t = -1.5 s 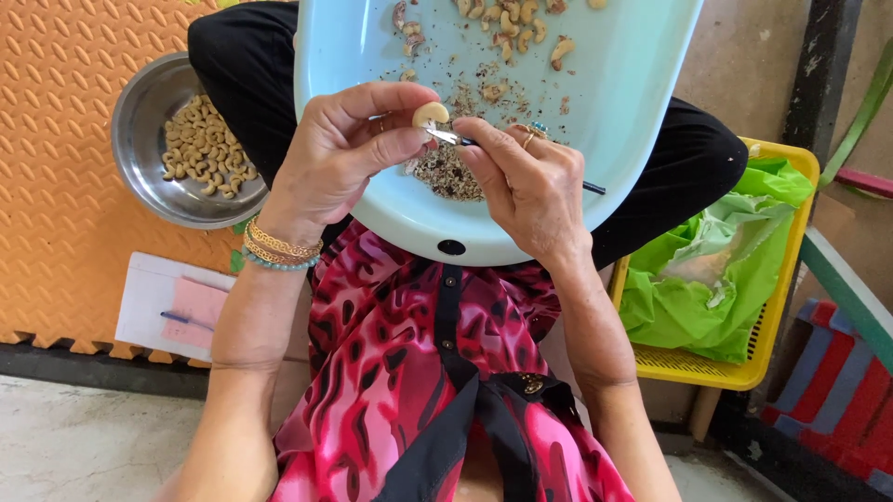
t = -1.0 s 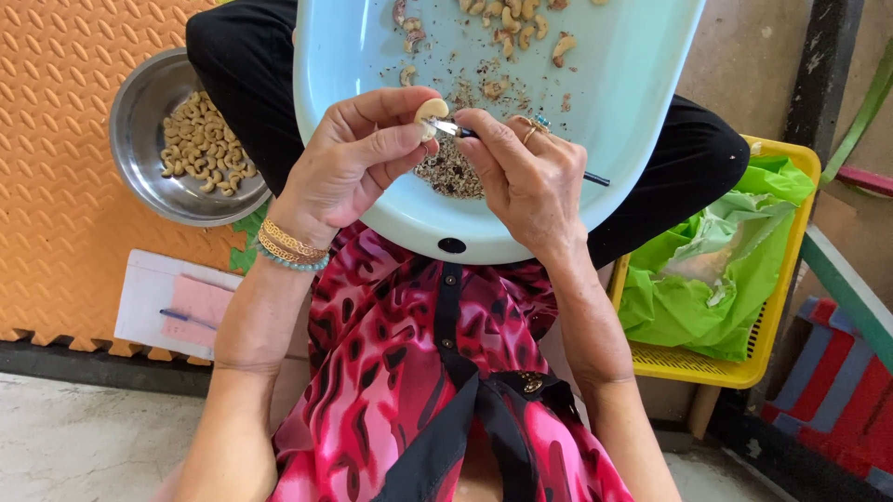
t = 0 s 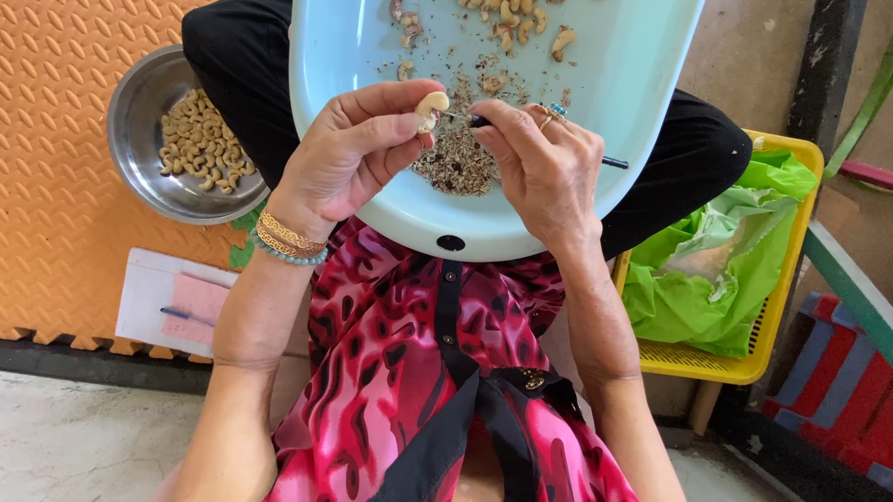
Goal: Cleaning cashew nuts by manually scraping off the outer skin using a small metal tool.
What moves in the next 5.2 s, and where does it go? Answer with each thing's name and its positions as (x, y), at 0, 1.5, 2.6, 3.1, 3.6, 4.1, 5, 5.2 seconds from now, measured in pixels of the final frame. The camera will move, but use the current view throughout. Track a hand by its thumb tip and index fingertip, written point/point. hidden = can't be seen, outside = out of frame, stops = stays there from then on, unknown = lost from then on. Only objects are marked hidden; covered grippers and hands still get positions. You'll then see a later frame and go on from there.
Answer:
pale cashew nut: (430, 109) (429, 107) (428, 106) (430, 114) (429, 111) (438, 119) (450, 134) (456, 128)
left hand: (416, 127)/(434, 88) (416, 122)/(432, 86) (421, 117)/(429, 90) (420, 122)/(433, 92) (430, 138)/(437, 91) (445, 153)/(446, 100) (448, 169)/(455, 120) (460, 164)/(454, 109)
right hand: (479, 126)/(479, 109) (469, 123)/(476, 105) (482, 127)/(485, 102) (478, 127)/(480, 115) (476, 125)/(476, 125) (483, 124)/(475, 137) (458, 123)/(465, 105) (462, 117)/(471, 100)

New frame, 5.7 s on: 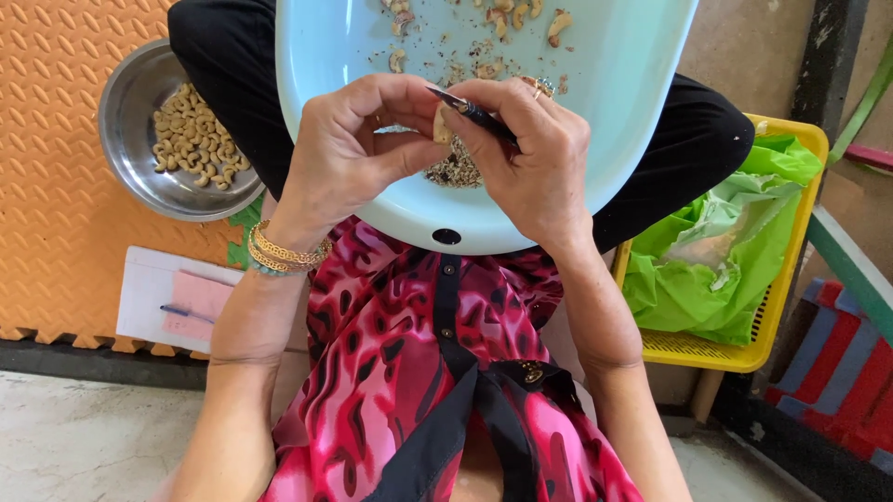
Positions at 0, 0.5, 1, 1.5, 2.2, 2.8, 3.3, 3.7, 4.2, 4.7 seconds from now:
small black-handled knife: (483, 119) (495, 125) (469, 132) (468, 127) (469, 137) (467, 134) (467, 126) (497, 127) (466, 125) (474, 136)
pale cashew nut: (442, 123) (440, 118) (429, 107) (432, 112) (437, 116) (434, 111) (433, 114) (428, 118) (436, 128) (418, 108)
left hand: (446, 152)/(439, 102) (437, 138)/(437, 102) (424, 126)/(421, 93) (430, 138)/(433, 99) (427, 133)/(433, 104) (425, 129)/(422, 107) (417, 128)/(423, 109) (415, 127)/(428, 110) (431, 137)/(444, 104) (407, 118)/(412, 86)
right hand: (447, 110)/(457, 96) (472, 134)/(484, 111) (466, 137)/(467, 115) (470, 133)/(463, 117) (469, 139)/(467, 113) (478, 136)/(471, 117) (474, 126)/(470, 108) (461, 127)/(482, 94) (439, 122)/(442, 99) (475, 145)/(468, 120)

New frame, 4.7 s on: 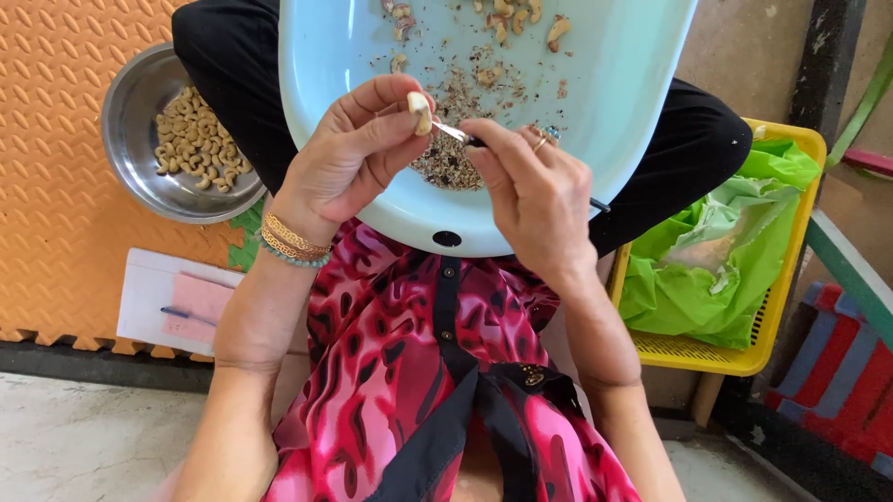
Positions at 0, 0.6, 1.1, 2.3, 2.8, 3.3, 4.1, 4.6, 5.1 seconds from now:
pale cashew nut: (420, 113) (423, 104) (434, 116) (431, 115) (426, 113) (426, 112) (434, 125) (439, 130) (439, 135)
left hand: (409, 123)/(414, 91) (412, 113)/(417, 82) (424, 125)/(432, 96) (433, 144)/(444, 103) (433, 140)/(436, 98) (433, 140)/(436, 97) (427, 147)/(446, 114) (430, 148)/(451, 110) (430, 154)/(453, 116)

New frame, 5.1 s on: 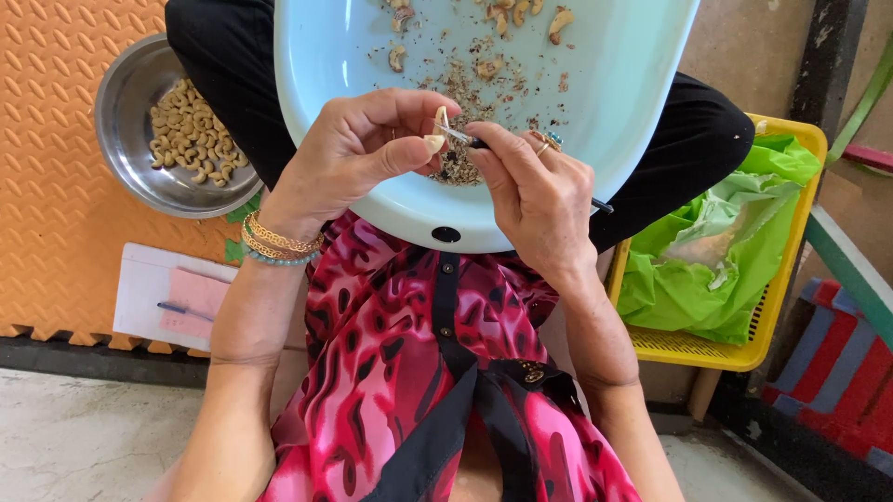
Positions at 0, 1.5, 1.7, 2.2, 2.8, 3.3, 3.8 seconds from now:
small black-handled knife: (477, 144) (486, 122) (490, 134) (471, 152) (483, 154) (474, 156) (475, 146)
pale cashew nut: (438, 128) (438, 151) (434, 143) (434, 145) (435, 142) (436, 139) (433, 149)
left hand: (429, 148)/(453, 109) (430, 162)/(450, 142) (422, 155)/(448, 130) (426, 156)/(450, 131) (430, 157)/(449, 119) (432, 156)/(448, 118) (429, 161)/(447, 137)
right hand: (476, 150)/(474, 127) (483, 129)/(492, 103) (486, 141)/(491, 116) (473, 152)/(475, 131) (487, 156)/(474, 142) (482, 162)/(475, 139) (486, 149)/(478, 128)

